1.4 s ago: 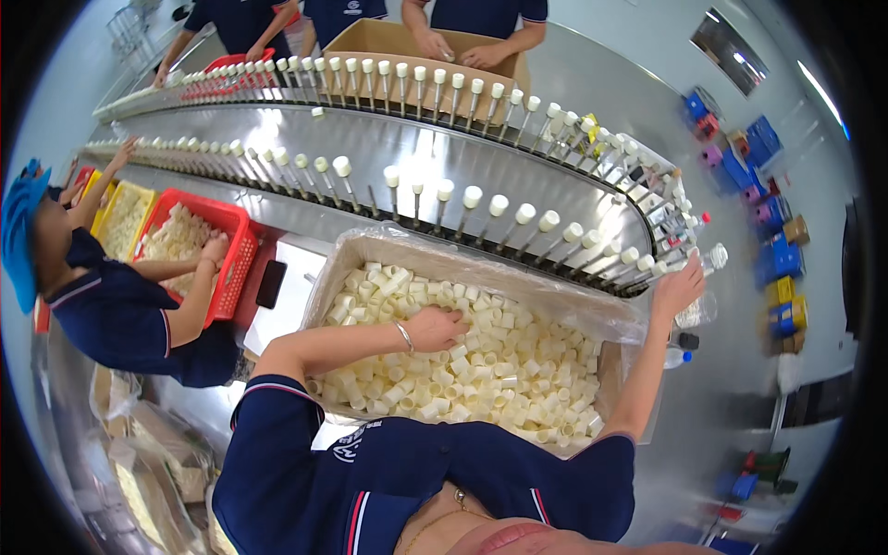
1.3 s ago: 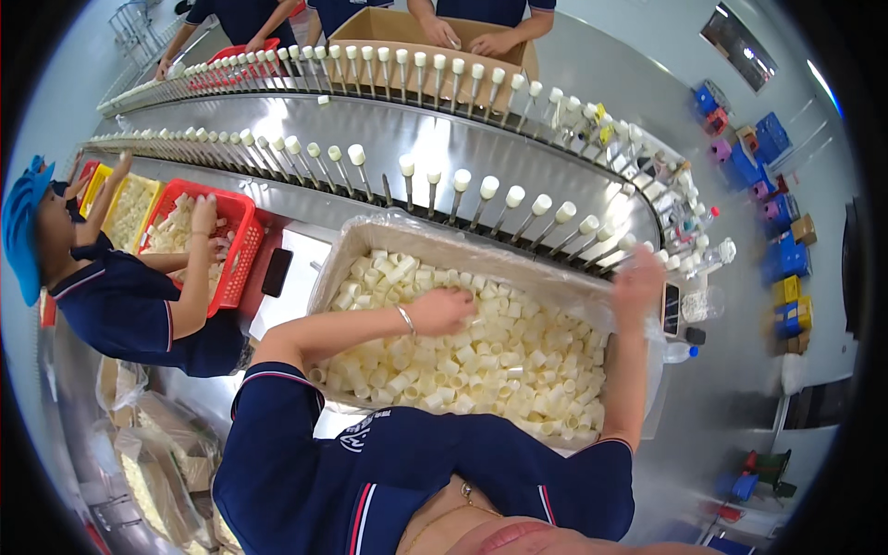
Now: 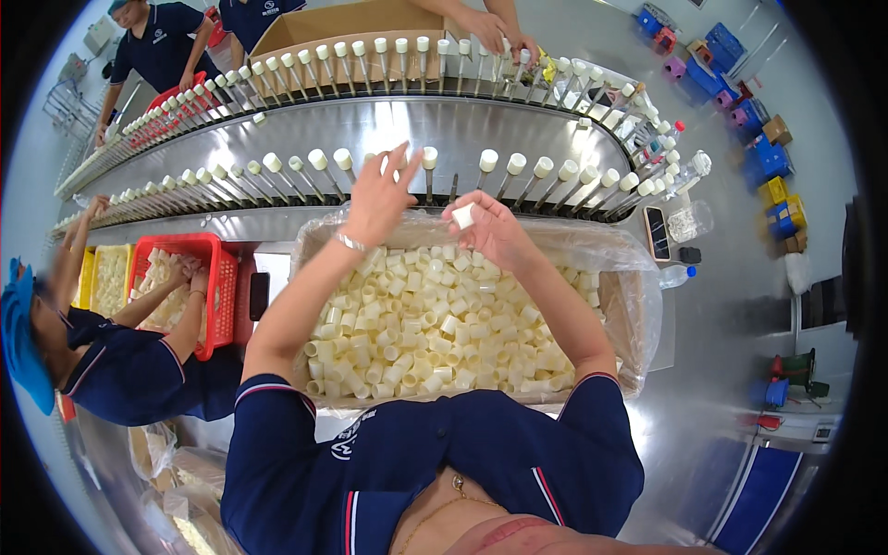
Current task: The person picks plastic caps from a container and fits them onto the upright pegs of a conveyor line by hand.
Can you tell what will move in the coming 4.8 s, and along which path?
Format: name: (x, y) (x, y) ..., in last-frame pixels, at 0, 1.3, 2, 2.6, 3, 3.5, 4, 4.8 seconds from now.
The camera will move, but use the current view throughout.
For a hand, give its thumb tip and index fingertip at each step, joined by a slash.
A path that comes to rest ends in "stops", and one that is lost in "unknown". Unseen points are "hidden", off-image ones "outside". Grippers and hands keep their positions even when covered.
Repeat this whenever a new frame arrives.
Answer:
white plastic cap: (463, 216) (434, 252) (434, 151) hidden hidden hidden hidden hidden
white plastic cap: hidden (418, 239) (397, 168) hidden hidden hidden hidden hidden
white plastic cap: hidden hidden hidden hidden (453, 258) (437, 161) hidden hidden
left hand: (411, 199)/(417, 161) (417, 253)/(426, 234) (405, 171)/(400, 154) (445, 258)/(462, 244) (422, 270)/(424, 250) (423, 263)/(424, 243) (404, 161)/(396, 149) (433, 280)/(438, 274)
right hand: (477, 201)/(454, 203) (442, 265)/(437, 240) (435, 164)/(439, 148) (464, 269)/(459, 259) (453, 269)/(449, 248) (432, 175)/(436, 153) (444, 187)/(445, 167) (442, 270)/(435, 261)

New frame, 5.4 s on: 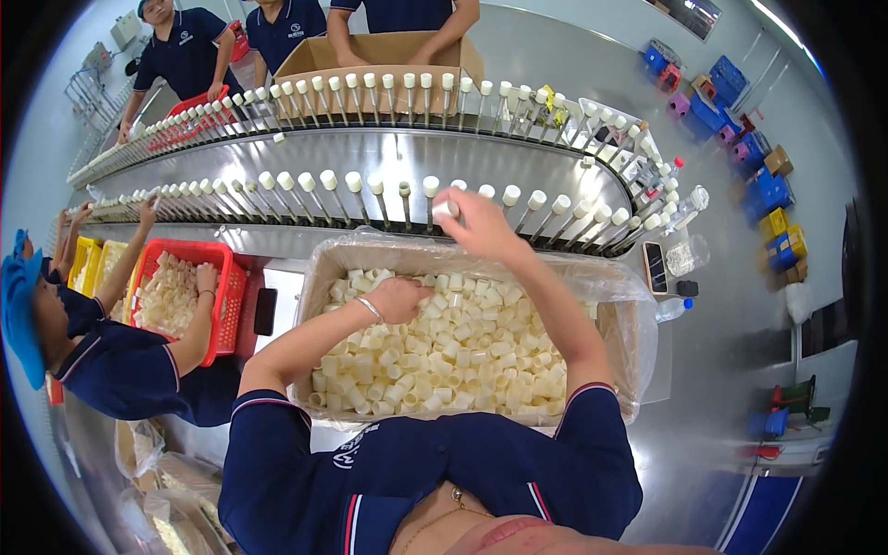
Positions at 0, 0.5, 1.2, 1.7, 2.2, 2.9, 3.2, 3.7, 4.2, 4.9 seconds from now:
white plastic cap: hidden (335, 202) (342, 179) hidden hidden hidden hidden hidden hidden hidden
white plastic cap: hidden hidden hidden hidden (428, 303) (286, 181) (310, 170) hidden hidden hidden
white plastic cap: hidden hidden hidden hidden hidden hidden hidden (433, 232) (324, 180) (299, 182)
left hand: (411, 308)/(422, 295) (349, 209)/(338, 194) (368, 208)/(366, 188) (409, 327)/(409, 315) (434, 319)/(433, 299) (301, 187)/(286, 177) (319, 180)/(306, 167) (401, 263)/(406, 245) (417, 344)/(429, 328) (420, 334)/(421, 330)
right hand: (440, 222)/(441, 208) (441, 209)/(446, 194) (445, 318)/(436, 300) (425, 224)/(426, 204) (411, 196)/(416, 179) (443, 322)/(428, 313) (443, 318)/(434, 302) (426, 244)/(425, 226) (328, 187)/(329, 172) (299, 196)/(301, 179)

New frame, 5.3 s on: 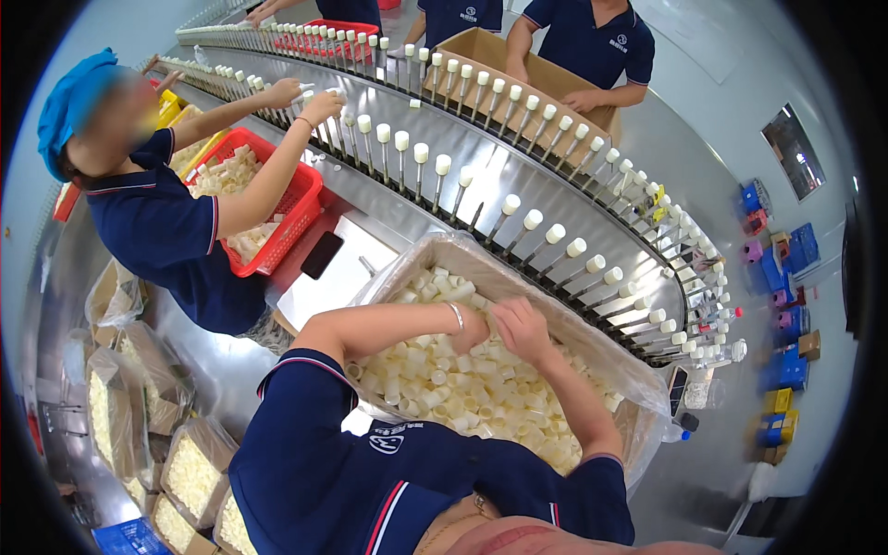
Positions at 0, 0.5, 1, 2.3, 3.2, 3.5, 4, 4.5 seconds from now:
white plastic cap: hidden (497, 284) (422, 152) hidden hidden hidden hidden hidden
white plastic cap: hidden (496, 336) (502, 334) (479, 180) hidden hidden hidden hidden
left hand: (460, 348)/(461, 341) (497, 300)/(510, 284) (438, 167)/(426, 147) (467, 335)/(480, 324) (425, 161)/(420, 145) (499, 309)/(509, 292) (459, 348)/(462, 340) (460, 343)/(464, 335)
right hand: (495, 323)/(493, 306) (502, 346)/(498, 328) (500, 344)/(503, 326) (474, 193)/(479, 177) (473, 330)/(469, 314) (475, 331)/(477, 317) (474, 333)/(477, 312) (479, 329)/(482, 309)

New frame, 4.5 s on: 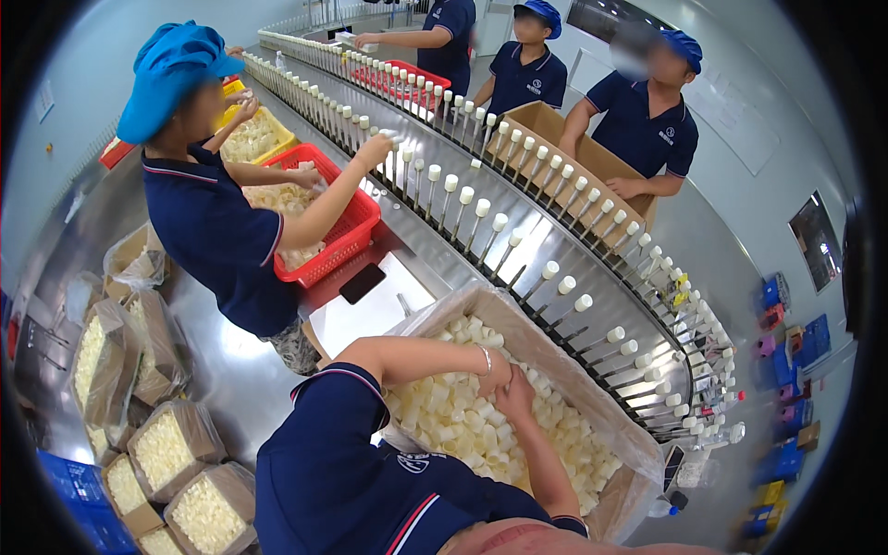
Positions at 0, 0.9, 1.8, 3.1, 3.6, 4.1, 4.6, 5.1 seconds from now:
white plastic cap: hidden (521, 356) (480, 209) hidden hidden hidden hidden hidden
white plastic cap: hidden hidden hidden hidden (546, 374) (580, 297) (536, 256) hidden
white plastic cap: hidden hidden hidden hidden hidden hidden (507, 393) (600, 321)
left hand: (477, 392)/(481, 386) (469, 209)/(470, 196) (468, 403)/(473, 405) (519, 292)/(531, 264) (539, 271)/(548, 254) (496, 387)/(505, 377) (500, 396)/(516, 389) (597, 322)/(605, 312)
right hand: (498, 382)/(504, 365) (514, 358)/(520, 346) (477, 216)/(486, 203) (502, 412)/(503, 399) (538, 381)/(544, 363) (569, 301)/(580, 291) (525, 264)/(539, 252) (537, 391)/(539, 375)

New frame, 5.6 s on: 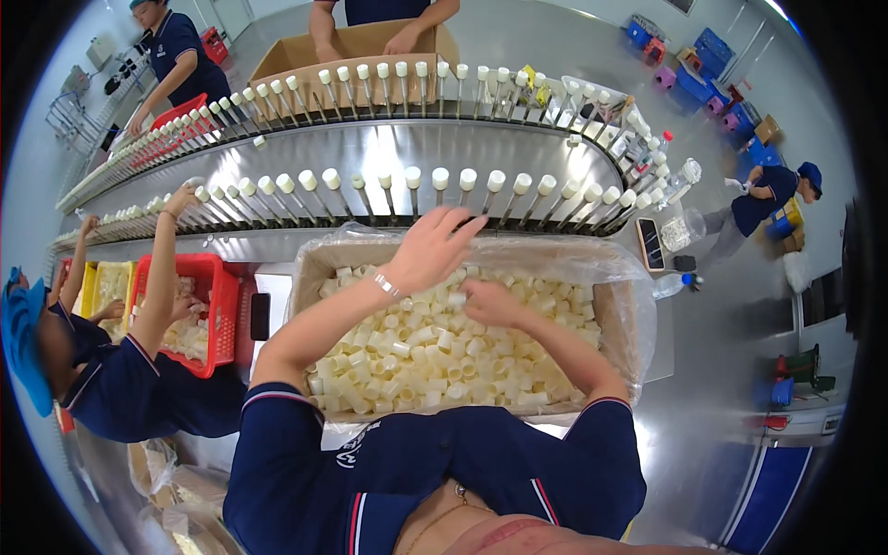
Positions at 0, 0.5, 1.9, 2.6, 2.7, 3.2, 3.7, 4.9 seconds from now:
white plastic cap: (457, 300) (454, 221) hidden hidden hidden hidden hidden hidden
white plastic cap: hidden hidden hidden (443, 280) (434, 306) hidden hidden (473, 241)
left hand: (464, 252)/(482, 219) (423, 343)/(425, 324) (390, 176)/(383, 170) (407, 335)/(414, 319) (420, 349)/(428, 336) (422, 350)/(425, 337) (409, 338)/(414, 321) (418, 299)/(416, 272)
right hand: (467, 303)/(462, 291) (448, 233)/(447, 208) (453, 325)/(440, 313) (442, 287)/(429, 271) (436, 313)/(425, 300) (420, 319)/(419, 313) (406, 289)/(402, 277) (480, 242)/(460, 239)

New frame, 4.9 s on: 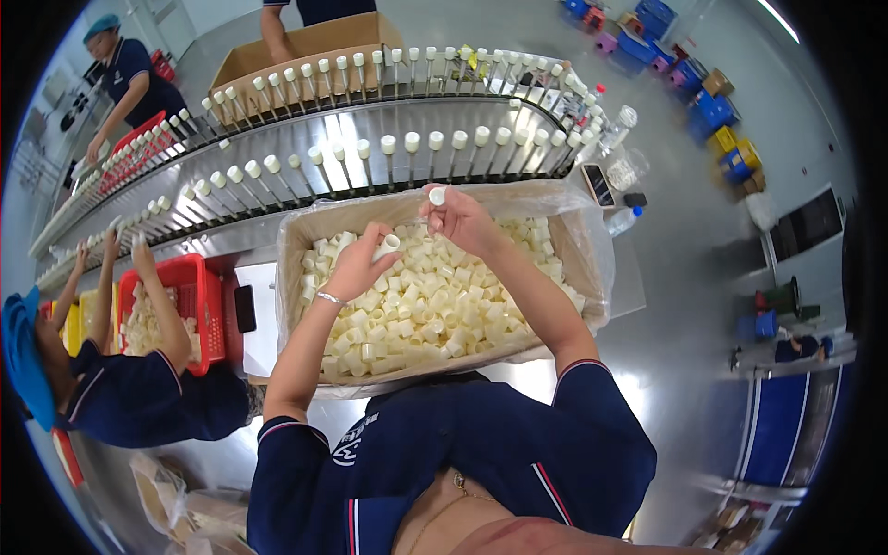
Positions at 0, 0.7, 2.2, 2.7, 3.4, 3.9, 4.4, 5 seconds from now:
white plastic cap: (438, 197) (363, 153) hidden hidden hidden hidden hidden hidden
white plastic cap: (388, 246) (363, 239) (335, 233) (325, 219) hidden hidden hidden hidden
white plastic cap: hidden hidden hidden hidden (377, 287) (379, 203) (340, 141) hidden
left hand: (396, 256)/(392, 233) (370, 239)/(367, 225) (348, 226)/(350, 228) (317, 221)/(322, 206) (240, 183)/(233, 173) (340, 239)/(337, 222) (374, 305)/(376, 300) (364, 254)/(374, 235)
right hand: (444, 196)/(427, 197) (363, 161)/(364, 144) (274, 185)/(271, 172) (383, 282)/(365, 266) (389, 291)/(373, 281) (374, 212)/(368, 201) (339, 152)/(337, 132) (391, 218)/(382, 193)

